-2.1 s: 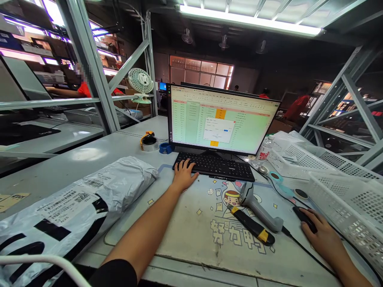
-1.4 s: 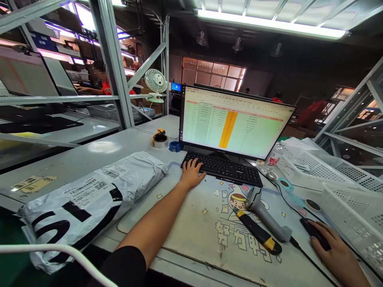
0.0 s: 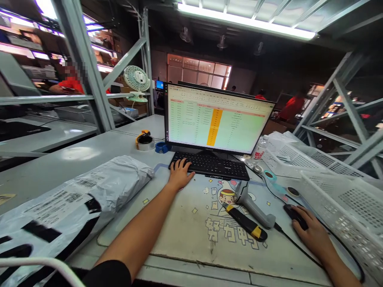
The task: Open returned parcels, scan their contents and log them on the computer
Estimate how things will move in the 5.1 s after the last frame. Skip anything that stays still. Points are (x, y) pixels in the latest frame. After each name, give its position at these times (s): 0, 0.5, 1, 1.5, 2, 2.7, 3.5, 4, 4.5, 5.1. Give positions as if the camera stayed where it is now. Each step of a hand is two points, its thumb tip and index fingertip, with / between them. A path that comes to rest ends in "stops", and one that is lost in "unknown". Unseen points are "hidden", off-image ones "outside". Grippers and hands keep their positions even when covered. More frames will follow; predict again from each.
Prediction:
right hand: (291, 217)/(288, 206) (293, 217)/(290, 203) (294, 216)/(291, 204) (319, 219)/(310, 201) (292, 216)/(292, 204) (287, 214)/(286, 205) (287, 214)/(286, 205) (291, 215)/(289, 205) (293, 216)/(291, 206) (294, 216)/(292, 206)

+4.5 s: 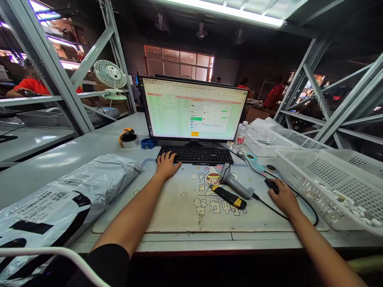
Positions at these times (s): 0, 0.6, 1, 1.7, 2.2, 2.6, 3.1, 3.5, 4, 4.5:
right hand: (271, 188)/(270, 180) (271, 188)/(270, 180) (272, 187)/(270, 180) (195, 161)/(196, 155) (183, 162)/(189, 155) (184, 162)/(190, 153) (183, 157)/(190, 152) (183, 159)/(189, 153) (182, 158)/(188, 152) (179, 154)/(180, 152)

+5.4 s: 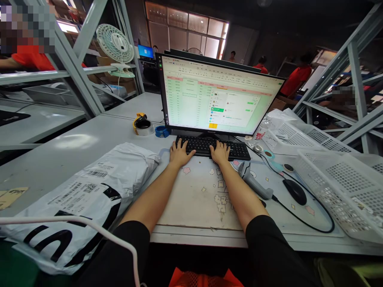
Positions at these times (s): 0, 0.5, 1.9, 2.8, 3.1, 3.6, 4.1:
right hand: (211, 145)/(217, 141) (199, 145)/(202, 142) (287, 187)/(286, 180) (286, 187)/(286, 180) (289, 185)/(290, 177) (202, 152)/(203, 144) (195, 151)/(197, 146)

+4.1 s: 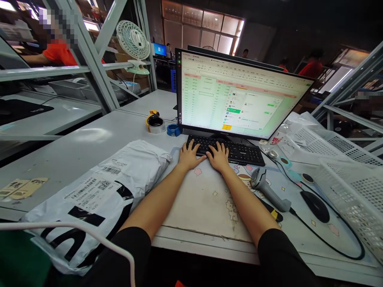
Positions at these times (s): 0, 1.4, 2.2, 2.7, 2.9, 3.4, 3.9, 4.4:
right hand: (207, 152)/(209, 146) (209, 152)/(211, 146) (224, 152)/(223, 146) (218, 154)/(216, 147) (216, 154)/(215, 147) (215, 155)/(213, 150) (219, 151)/(218, 146) (228, 164)/(226, 156)

